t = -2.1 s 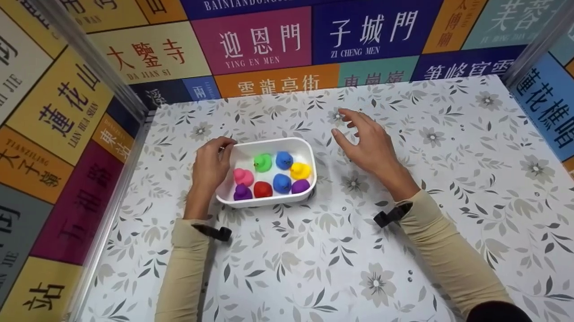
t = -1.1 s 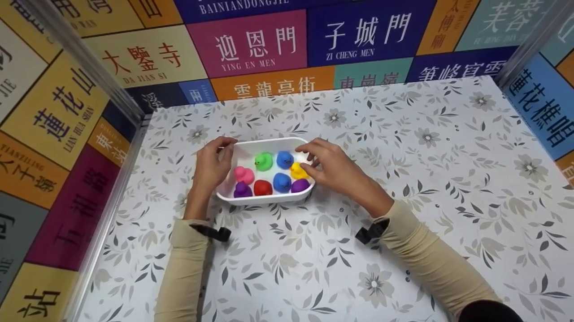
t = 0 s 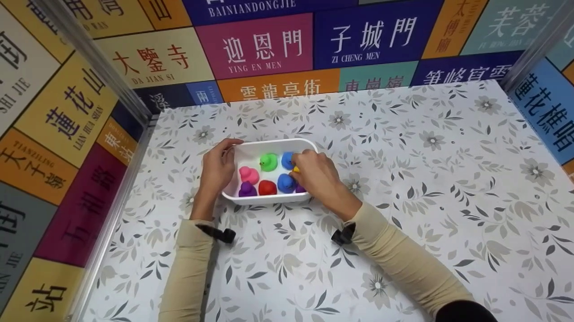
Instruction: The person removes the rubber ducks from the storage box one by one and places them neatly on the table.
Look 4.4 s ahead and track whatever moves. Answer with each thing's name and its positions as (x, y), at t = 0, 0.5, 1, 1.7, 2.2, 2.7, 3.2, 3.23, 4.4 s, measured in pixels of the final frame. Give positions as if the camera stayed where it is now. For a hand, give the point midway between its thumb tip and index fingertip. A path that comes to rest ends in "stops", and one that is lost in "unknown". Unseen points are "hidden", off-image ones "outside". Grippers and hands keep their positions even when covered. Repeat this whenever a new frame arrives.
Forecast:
yellow rubber duck: (296, 169) (294, 167) (291, 166) (311, 152) (329, 139) (331, 150) stops
right hand: (298, 167) (296, 163) (294, 163) (318, 150) (335, 135) (336, 145) (336, 150) (336, 150) (314, 148)

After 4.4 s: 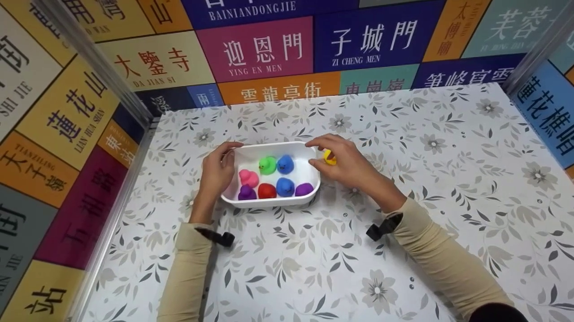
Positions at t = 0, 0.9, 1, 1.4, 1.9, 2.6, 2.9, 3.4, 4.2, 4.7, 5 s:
blue rubber duck: (285, 187) (285, 187) (285, 187) (284, 187) (285, 188) (285, 184) (286, 178) (287, 172) (290, 168) (304, 163) (317, 159)
right hand: (314, 151) (293, 180) (291, 181) (289, 184) (289, 184) (288, 178) (288, 174) (292, 170) (294, 165) (310, 162) (323, 156)

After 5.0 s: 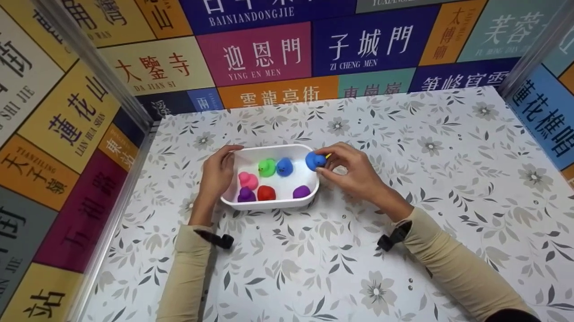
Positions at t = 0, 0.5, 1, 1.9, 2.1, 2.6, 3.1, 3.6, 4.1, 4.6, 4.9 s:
blue rubber duck: (316, 161) (338, 155) (347, 149) (350, 159) stops
right hand: (322, 159) (344, 154) (352, 147) (355, 156) (355, 155) (353, 152) (348, 146) (331, 150) (317, 161) (303, 168) (295, 169)

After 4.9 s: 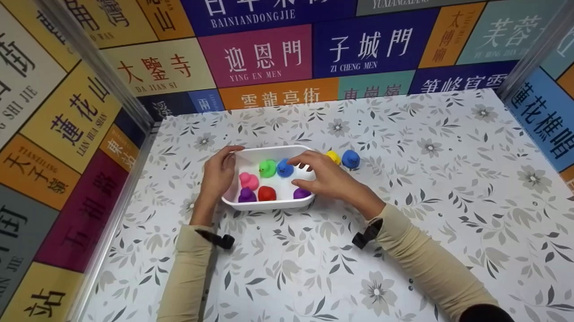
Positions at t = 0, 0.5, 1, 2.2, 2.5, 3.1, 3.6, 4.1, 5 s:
blue rubber duck: (285, 168) (285, 168) (285, 168) (284, 168) (284, 166) (291, 156) (303, 155) (312, 154) (341, 145)
right hand: (296, 169) (290, 164) (285, 164) (286, 165) (286, 162) (297, 153) (308, 151) (318, 151) (347, 141)

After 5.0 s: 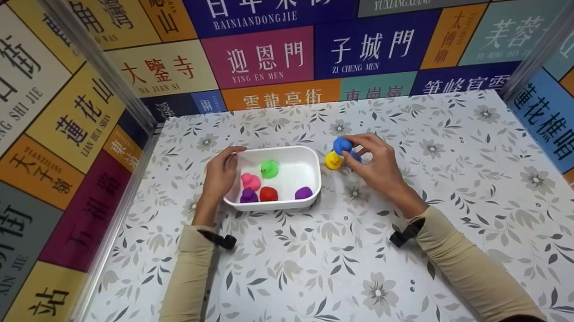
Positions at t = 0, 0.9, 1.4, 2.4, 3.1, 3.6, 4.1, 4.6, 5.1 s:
blue rubber duck: (343, 146) (362, 145) (367, 147) (370, 158) stops
right hand: (349, 142) (369, 142) (374, 142) (376, 153) (378, 154) (372, 145) (358, 144) (341, 147) (323, 153)

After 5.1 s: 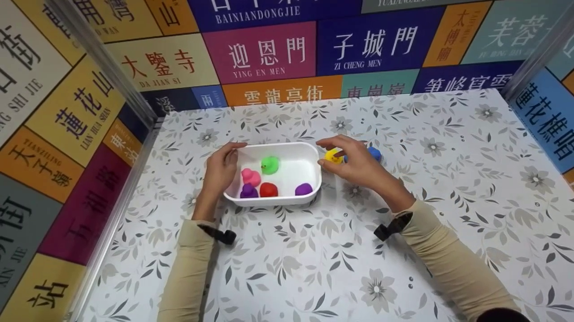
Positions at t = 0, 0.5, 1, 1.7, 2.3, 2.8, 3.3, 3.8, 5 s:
purple rubber duck: (304, 190) (304, 190) (304, 190) (304, 190) (301, 187) (298, 185) (296, 184) (295, 183) (296, 176)
right hand: (324, 150) (306, 160) (297, 168) (297, 181) (296, 188) (293, 187) (294, 186) (292, 185) (297, 175)

